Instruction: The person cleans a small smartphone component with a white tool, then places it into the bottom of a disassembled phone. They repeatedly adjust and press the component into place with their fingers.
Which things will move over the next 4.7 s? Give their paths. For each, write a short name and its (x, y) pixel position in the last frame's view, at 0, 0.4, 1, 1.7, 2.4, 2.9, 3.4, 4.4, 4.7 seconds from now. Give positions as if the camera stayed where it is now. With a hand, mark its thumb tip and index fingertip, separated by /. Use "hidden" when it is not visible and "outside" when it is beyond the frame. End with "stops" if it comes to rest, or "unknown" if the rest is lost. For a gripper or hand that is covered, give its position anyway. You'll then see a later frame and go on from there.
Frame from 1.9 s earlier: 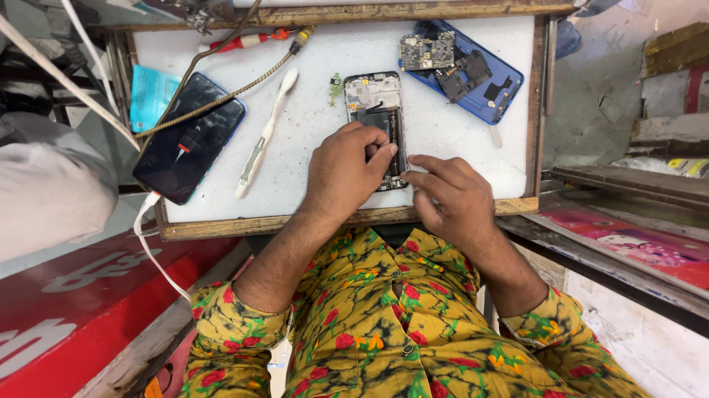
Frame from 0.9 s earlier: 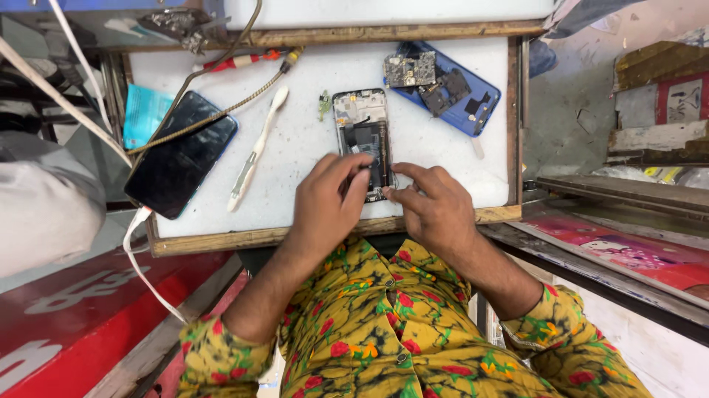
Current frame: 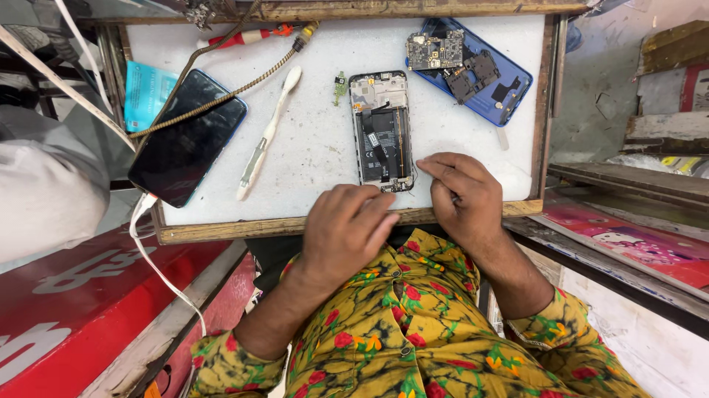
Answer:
black flex ribbon cable: (401, 142) (401, 142) (400, 153) (401, 195) (326, 166) (315, 154) stops
left hand: (395, 216)/(390, 196) (391, 189)/(386, 168) (404, 131)/(396, 110) (394, 224)/(393, 212) (319, 162)/(316, 153) (416, 213)/(403, 193) (404, 192)/(398, 182) (396, 195)/(399, 182) (398, 190)/(395, 177)
right hand: (443, 177)/(424, 162) (438, 180)/(421, 167) (425, 182)/(419, 171) (419, 186)/(419, 174) (418, 198)/(414, 187) (443, 181)/(424, 164) (441, 186)/(422, 173) (439, 187)/(420, 171) (436, 198)/(419, 176)

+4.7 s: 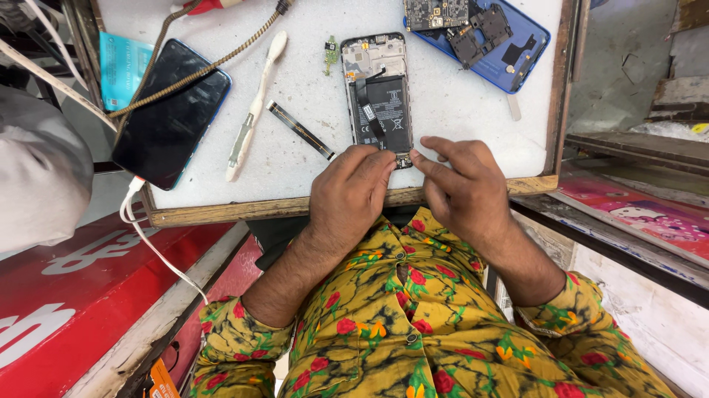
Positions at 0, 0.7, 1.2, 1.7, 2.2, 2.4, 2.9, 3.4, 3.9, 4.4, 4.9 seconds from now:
left hand: (392, 169)/(388, 155) (389, 170)/(387, 154) (391, 167)/(389, 156) (391, 166)/(389, 156) (390, 166)/(388, 156) (389, 165)/(389, 153) (392, 160)/(391, 150) (394, 163)/(391, 153) (377, 176)/(377, 158) (377, 185)/(388, 159) (382, 177)/(393, 156)
right hand: (433, 176)/(414, 153) (432, 177)/(418, 146) (428, 174)/(414, 147) (424, 163)/(415, 130) (425, 172)/(412, 150) (423, 178)/(412, 153) (428, 187)/(413, 153) (426, 186)/(406, 154) (421, 181)/(400, 157) (421, 177)/(402, 155) (423, 176)/(405, 154)

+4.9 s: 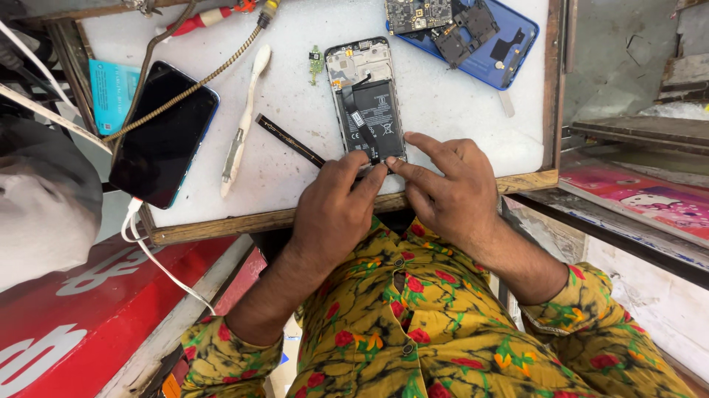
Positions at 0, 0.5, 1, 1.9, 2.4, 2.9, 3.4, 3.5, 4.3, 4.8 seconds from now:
left hand: (372, 186)/(381, 165) (373, 182)/(380, 163) (385, 171)/(377, 162) (386, 168)/(378, 161) (380, 173)/(379, 164) (386, 174)/(382, 162) (378, 185)/(377, 175) (381, 169)/(379, 171) (370, 170)/(372, 159) (370, 168)/(369, 158)
right hand: (414, 182)/(393, 161) (410, 183)/(391, 160) (412, 183)/(391, 162) (411, 182)/(397, 166) (402, 176)/(398, 165) (404, 177)/(399, 165) (404, 176)/(401, 164) (400, 171)/(398, 158) stops

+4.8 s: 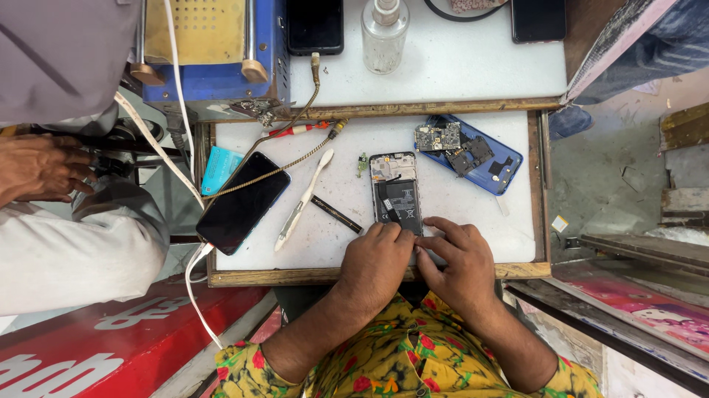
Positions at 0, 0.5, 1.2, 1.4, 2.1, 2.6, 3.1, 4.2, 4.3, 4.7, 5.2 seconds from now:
left hand: (402, 250)/(402, 242) (401, 252)/(404, 238) (401, 251)/(402, 237) (402, 250)/(403, 235) (400, 251)/(403, 236) (402, 251)/(403, 237) (402, 256)/(402, 243) (411, 251)/(413, 239) (411, 251)/(412, 240) (411, 254)/(412, 238) (418, 255)/(417, 240)

